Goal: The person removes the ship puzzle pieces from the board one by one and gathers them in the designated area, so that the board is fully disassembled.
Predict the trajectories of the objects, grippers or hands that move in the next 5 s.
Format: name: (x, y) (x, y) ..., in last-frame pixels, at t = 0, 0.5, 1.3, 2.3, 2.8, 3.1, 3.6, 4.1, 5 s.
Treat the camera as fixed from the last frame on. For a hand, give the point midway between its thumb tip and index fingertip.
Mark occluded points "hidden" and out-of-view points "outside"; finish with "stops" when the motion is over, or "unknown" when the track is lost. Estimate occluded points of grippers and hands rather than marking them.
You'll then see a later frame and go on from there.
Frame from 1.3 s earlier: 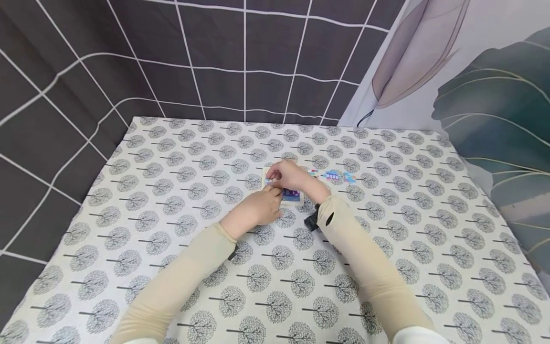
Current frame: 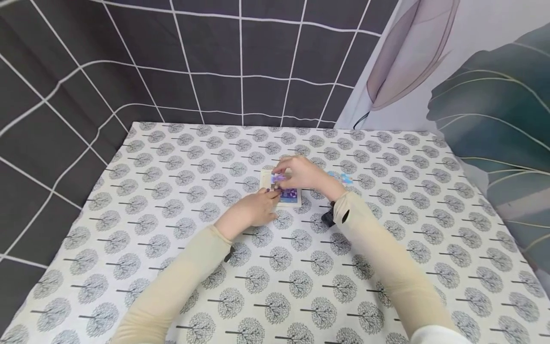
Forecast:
purple puzzle piece: (278, 178) (298, 179) (313, 186) (314, 192) stops
right hand: (278, 179) (297, 182) (316, 186) (315, 195) (312, 186) (304, 184) (293, 183) (281, 184) (282, 187)

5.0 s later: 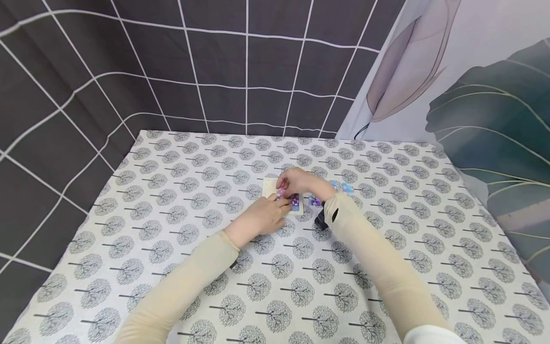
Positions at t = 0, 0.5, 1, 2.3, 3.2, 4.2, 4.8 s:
pink puzzle piece: (282, 192) (281, 192) (281, 193) (280, 194) (287, 191) (328, 192) (345, 200)
right hand: (284, 194) (284, 194) (284, 195) (284, 195) (290, 192) (333, 195) (348, 203)

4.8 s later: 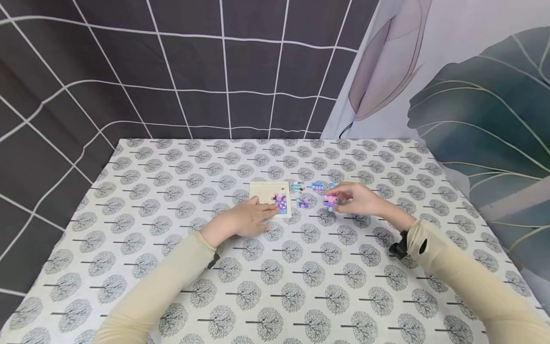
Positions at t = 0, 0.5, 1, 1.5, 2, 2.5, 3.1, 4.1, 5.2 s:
right hand: (334, 203) (329, 203) (326, 204) (326, 203) (320, 198) (303, 195) (285, 198) stops

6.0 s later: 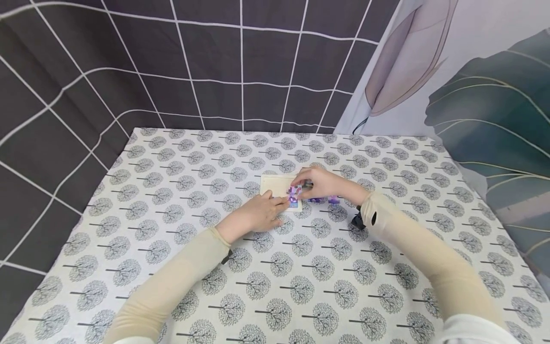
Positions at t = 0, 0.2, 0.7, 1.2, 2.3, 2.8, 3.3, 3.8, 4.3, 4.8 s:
purple and white puzzle piece: (294, 190) (300, 190) (318, 193) (336, 197) (355, 201) stops
right hand: (299, 193) (305, 193) (323, 195) (339, 198) (359, 202) (355, 203) (356, 203) (359, 200) (346, 196) (312, 195)

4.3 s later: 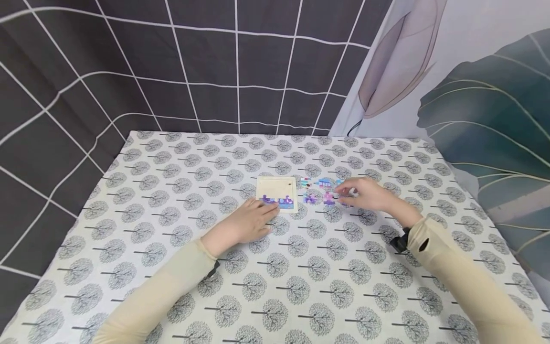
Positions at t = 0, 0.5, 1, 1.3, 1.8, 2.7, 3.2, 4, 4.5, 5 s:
blue corner puzzle piece: (265, 200) (265, 200) (265, 200) (264, 200) (262, 199) (262, 199) (262, 199) (262, 198) (264, 196) (275, 193)
right hand: (341, 197) (307, 196) (280, 194) (268, 198) (266, 201) (266, 202) (266, 202) (263, 200) (267, 194) (280, 190)

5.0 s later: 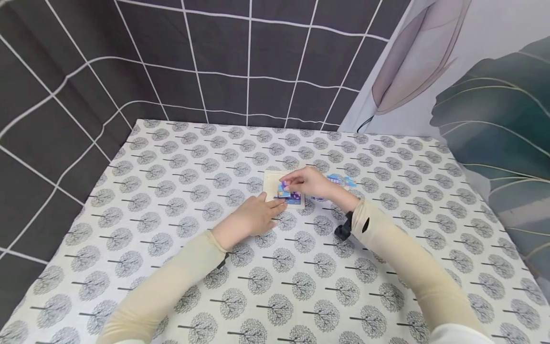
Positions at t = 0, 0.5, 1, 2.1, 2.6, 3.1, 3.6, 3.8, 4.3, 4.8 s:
blue corner puzzle piece: (284, 188) (297, 193) (312, 202) (321, 211) stops
right hand: (288, 185) (301, 191) (315, 202) (324, 211) (323, 211) (315, 206) (303, 193) (296, 190) (286, 191) (282, 197)

